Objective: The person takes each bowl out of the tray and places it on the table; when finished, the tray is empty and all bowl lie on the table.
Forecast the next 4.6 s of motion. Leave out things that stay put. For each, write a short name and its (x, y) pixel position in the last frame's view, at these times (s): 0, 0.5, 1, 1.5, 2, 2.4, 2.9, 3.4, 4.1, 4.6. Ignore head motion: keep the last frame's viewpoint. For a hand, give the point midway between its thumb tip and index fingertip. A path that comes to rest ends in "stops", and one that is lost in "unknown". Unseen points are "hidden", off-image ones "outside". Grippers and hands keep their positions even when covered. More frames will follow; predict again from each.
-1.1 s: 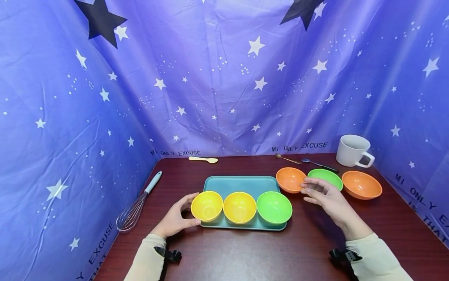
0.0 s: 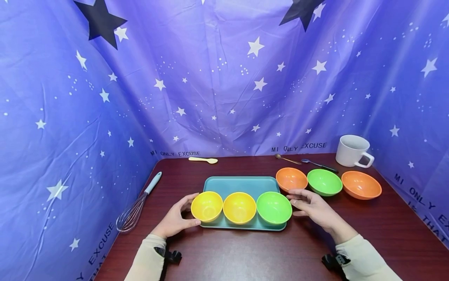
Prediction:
green bowl: (274, 208) (274, 208) (274, 209) (274, 208) (275, 208) (279, 204) (293, 203) (300, 206) stops
right hand: (294, 197) (293, 198) (291, 200) (289, 202) (290, 203) (294, 199) (309, 198) (316, 201) stops

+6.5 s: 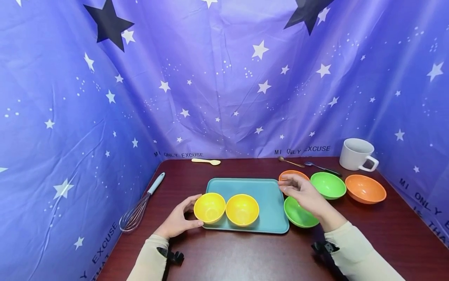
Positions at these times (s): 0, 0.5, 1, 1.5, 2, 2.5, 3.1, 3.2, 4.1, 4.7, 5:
yellow bowl: (243, 211) (243, 211) (243, 211) (243, 211) (242, 210) (242, 211) (246, 203) (249, 201) (290, 189) (317, 188) (328, 193)
right hand: (285, 184) (267, 187) (259, 195) (257, 199) (255, 202) (256, 203) (260, 196) (262, 193) (305, 185) (332, 185) (345, 190)

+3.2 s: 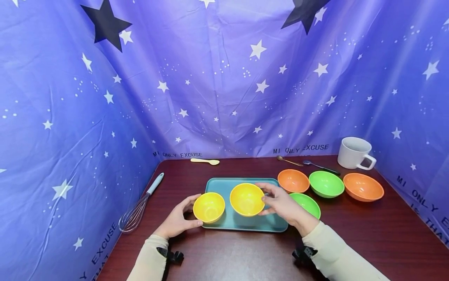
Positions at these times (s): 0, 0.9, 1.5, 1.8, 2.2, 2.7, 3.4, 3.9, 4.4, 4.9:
yellow bowl: (248, 200) (289, 188) (315, 187) (327, 192) (338, 198) (347, 205) (347, 211) (345, 215) stops
right hand: (261, 192) (303, 184) (330, 183) (343, 188) (355, 194) (366, 202) (364, 209) stops

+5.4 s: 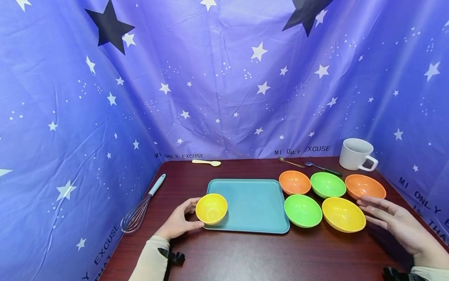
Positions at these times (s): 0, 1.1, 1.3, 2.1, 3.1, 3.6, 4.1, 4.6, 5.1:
yellow bowl: (212, 209) (212, 209) (212, 209) (212, 209) (212, 209) (211, 209) (211, 208) (212, 208) (219, 201)
right hand: (369, 204) (306, 179) (293, 179) (255, 187) (230, 198) (225, 200) (223, 201) (224, 201) (232, 194)

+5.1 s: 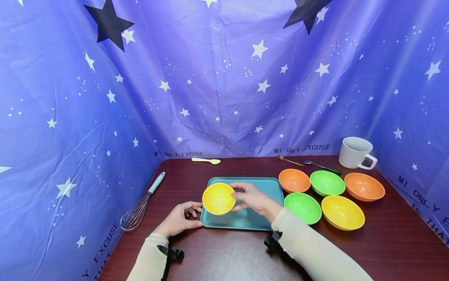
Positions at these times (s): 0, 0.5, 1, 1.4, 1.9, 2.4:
yellow bowl: (219, 199) (234, 194) (251, 192) (272, 189) (307, 184) (338, 189)
right hand: (231, 192) (245, 187) (265, 185) (288, 184) (324, 183) (359, 189)

